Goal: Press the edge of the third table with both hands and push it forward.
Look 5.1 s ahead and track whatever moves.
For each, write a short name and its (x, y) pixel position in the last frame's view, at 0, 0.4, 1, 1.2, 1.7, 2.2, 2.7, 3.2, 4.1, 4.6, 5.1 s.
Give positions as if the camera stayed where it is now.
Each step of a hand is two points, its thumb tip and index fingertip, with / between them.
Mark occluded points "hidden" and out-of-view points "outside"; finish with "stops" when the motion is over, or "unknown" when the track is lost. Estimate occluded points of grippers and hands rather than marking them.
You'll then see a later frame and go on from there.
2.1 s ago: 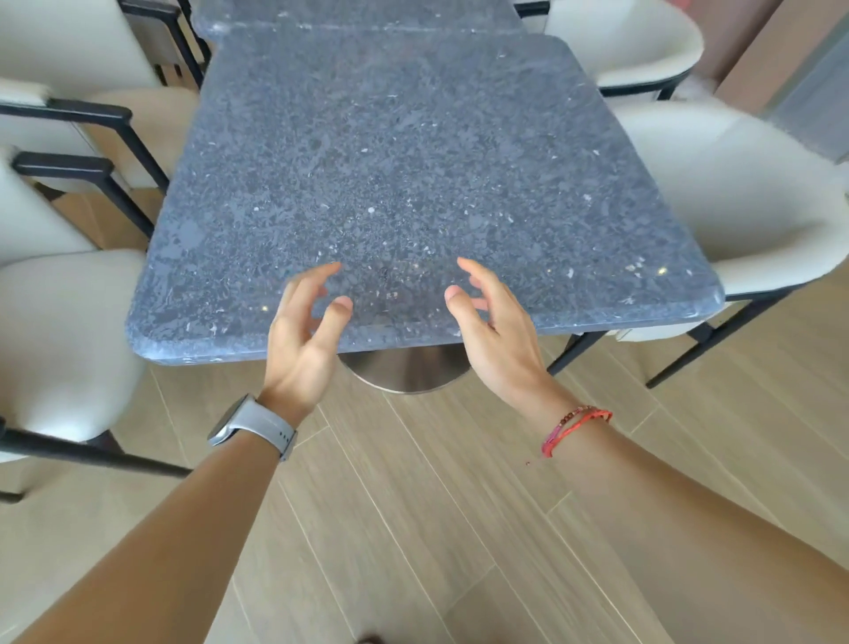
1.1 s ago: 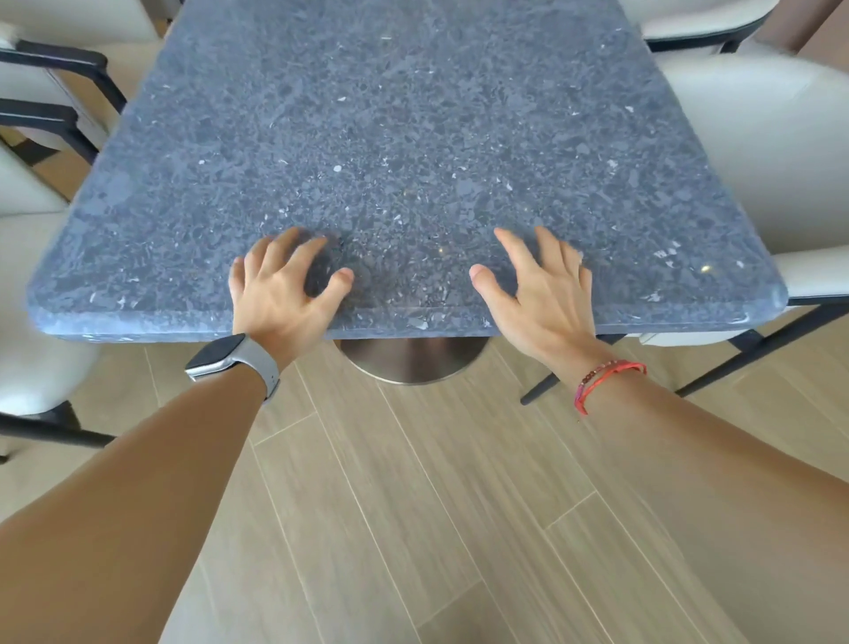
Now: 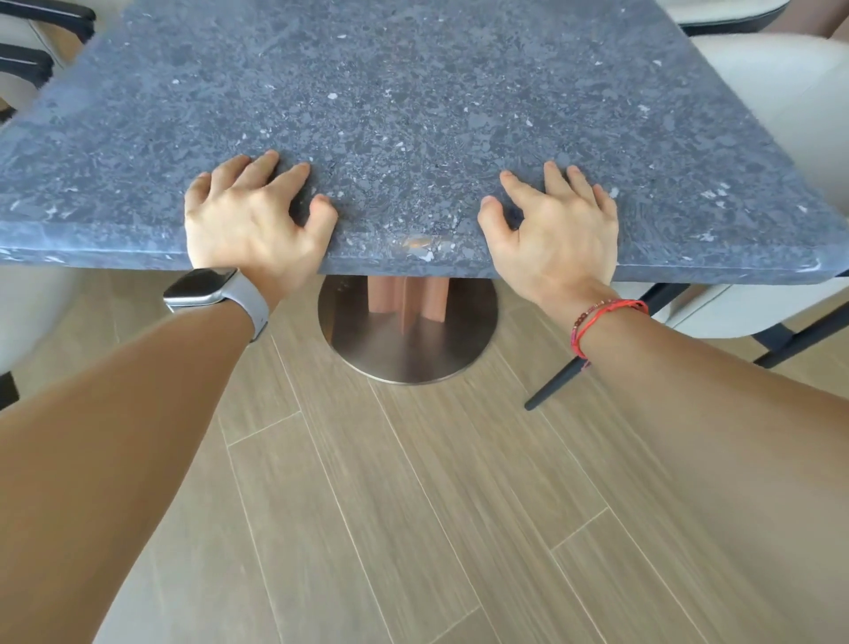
left hand: (316, 193)/(301, 168) (316, 194)/(303, 186) (314, 191)/(296, 213) (317, 191)/(298, 214) (320, 189)/(300, 215) (316, 195)/(300, 191) (331, 201)/(315, 185) (335, 202)/(314, 188) (336, 203)/(311, 205) (335, 203)/(315, 188) (336, 202)/(312, 212)
right hand: (493, 199)/(507, 178) (499, 200)/(504, 179) (497, 199)/(502, 180) (499, 199)/(505, 189) (502, 198)/(509, 189) (500, 206)/(506, 185) (532, 202)/(536, 178) (544, 203)/(541, 182) (551, 203)/(551, 199) (548, 203)/(539, 187) (552, 204)/(546, 196)

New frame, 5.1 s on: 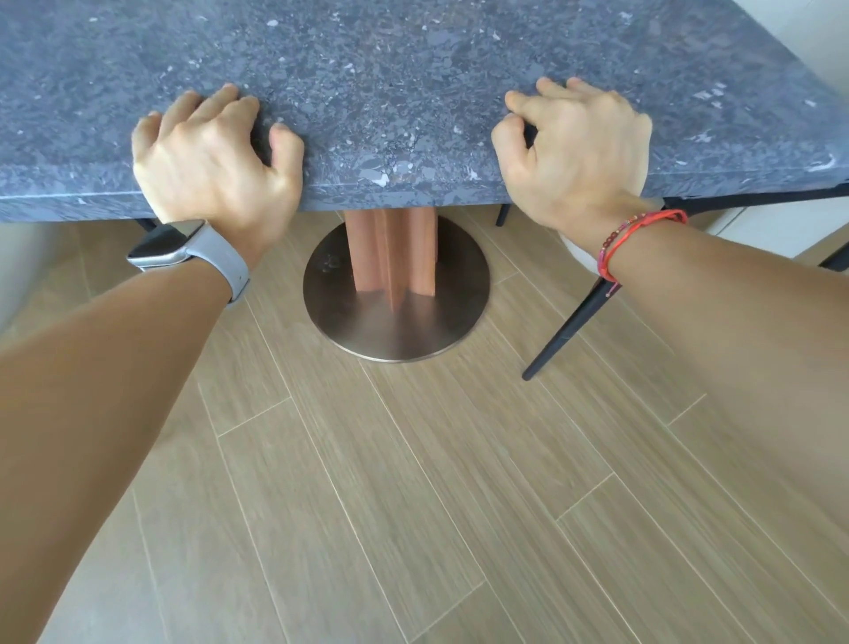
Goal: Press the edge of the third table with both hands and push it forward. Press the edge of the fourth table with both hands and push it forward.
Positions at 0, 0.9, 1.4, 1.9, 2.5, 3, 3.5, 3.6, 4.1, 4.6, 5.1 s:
left hand: (269, 124)/(249, 144) (275, 135)/(250, 118) outside unknown
right hand: (522, 109)/(518, 110) (519, 124)/(513, 118) outside unknown

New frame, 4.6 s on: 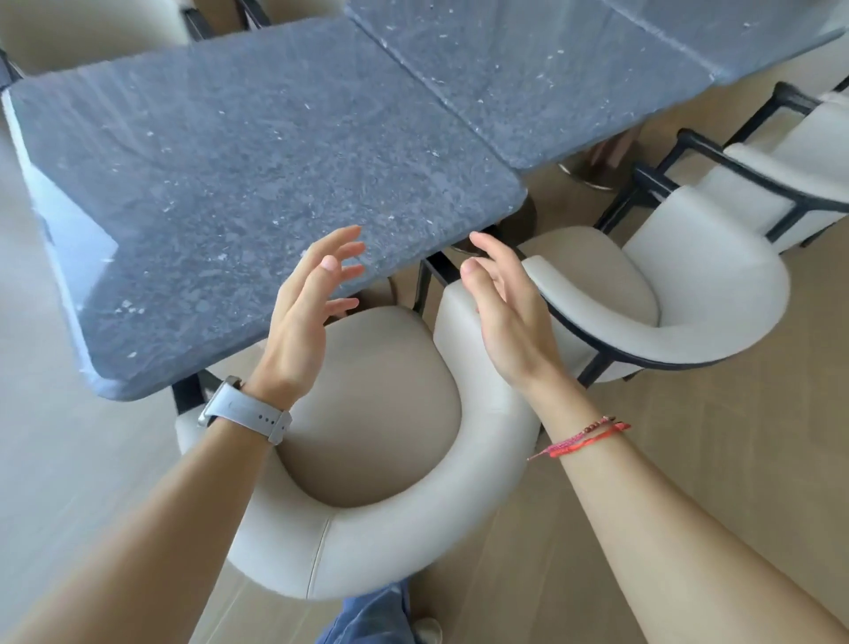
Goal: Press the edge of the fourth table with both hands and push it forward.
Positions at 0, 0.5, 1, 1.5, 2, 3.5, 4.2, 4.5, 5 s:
blue-gray stone-top pedestal table: (252, 173) (252, 173) (252, 173) (252, 173) (265, 182) (271, 174) (268, 160) (267, 159) (265, 154)
left hand: (333, 251)/(363, 227) (328, 200)/(341, 184) (318, 239)/(316, 227) (309, 266)/(287, 258) (311, 273)/(284, 260) (309, 268)/(299, 282) (303, 250)/(290, 266) (298, 249)/(287, 263) (298, 248)/(286, 261)
right hand: (466, 264)/(466, 233) (438, 199)/(430, 182) (413, 212)/(408, 198) (374, 234)/(372, 222) (361, 250)/(361, 229) (368, 243)/(364, 227) (361, 231)/(356, 214) (359, 227)/(355, 212) (357, 222)/(352, 207)

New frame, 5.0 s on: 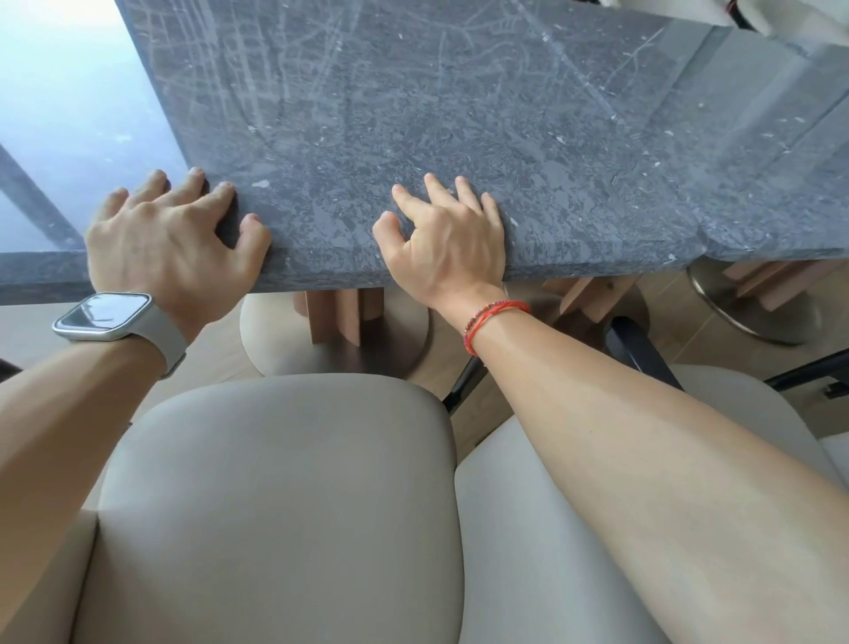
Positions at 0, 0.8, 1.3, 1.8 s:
blue-gray stone-top pedestal table: (312, 86) (304, 51) (283, 34) (275, 39)
left hand: (244, 213)/(218, 232) (249, 217)/(219, 191) (246, 218)/(214, 190) (251, 224)/(220, 196)

